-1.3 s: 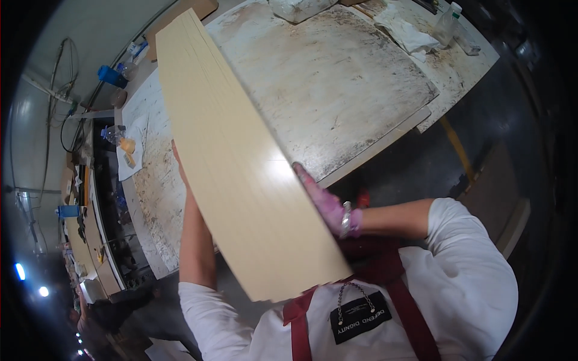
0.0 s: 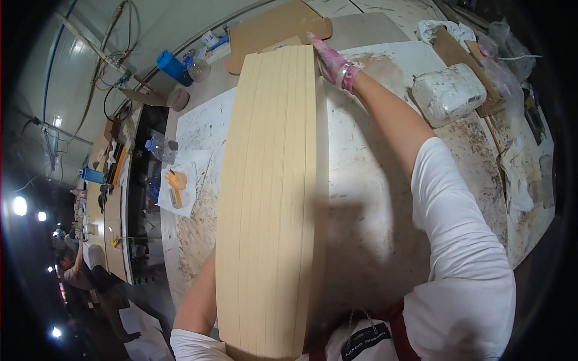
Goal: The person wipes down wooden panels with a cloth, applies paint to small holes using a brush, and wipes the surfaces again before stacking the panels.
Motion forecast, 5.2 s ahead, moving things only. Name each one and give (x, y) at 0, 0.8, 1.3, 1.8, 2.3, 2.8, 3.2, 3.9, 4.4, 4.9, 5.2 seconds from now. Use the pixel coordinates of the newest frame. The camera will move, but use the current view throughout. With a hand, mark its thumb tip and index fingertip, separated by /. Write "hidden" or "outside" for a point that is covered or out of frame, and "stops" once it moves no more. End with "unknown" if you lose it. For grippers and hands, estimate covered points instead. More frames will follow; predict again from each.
stack of light wooden panels: (269, 194) (411, 292) (428, 307) (428, 267) (366, 330) (382, 305) (363, 294) (375, 282) (344, 238) (372, 227) (369, 243)
white plastic-wrapped block: (449, 94) (449, 94) (449, 94) (429, 86) (352, 125) (333, 114) stops
right hand: (313, 34)/(302, 40) (532, 255)/(527, 238) (420, 288)/(443, 259) (349, 289)/(379, 266) (350, 310)/(379, 287) (439, 264)/(457, 244) (443, 353)/(445, 335) (367, 317)/(360, 307) (343, 324)/(338, 312) (345, 310)/(337, 309) (356, 302)/(343, 301)

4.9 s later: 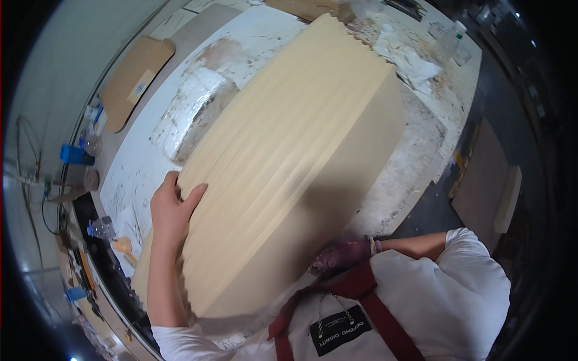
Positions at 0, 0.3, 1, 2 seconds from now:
stack of light wooden panels: (275, 180) (278, 195) (223, 197) (226, 191)
left hand: (206, 188)/(185, 184) (225, 208)/(197, 198) (210, 134)/(187, 138) (150, 296)/(149, 290)
right hand: (315, 264)/(309, 268) (318, 252)/(308, 258) (293, 222)/(285, 235) (295, 207)/(288, 206)

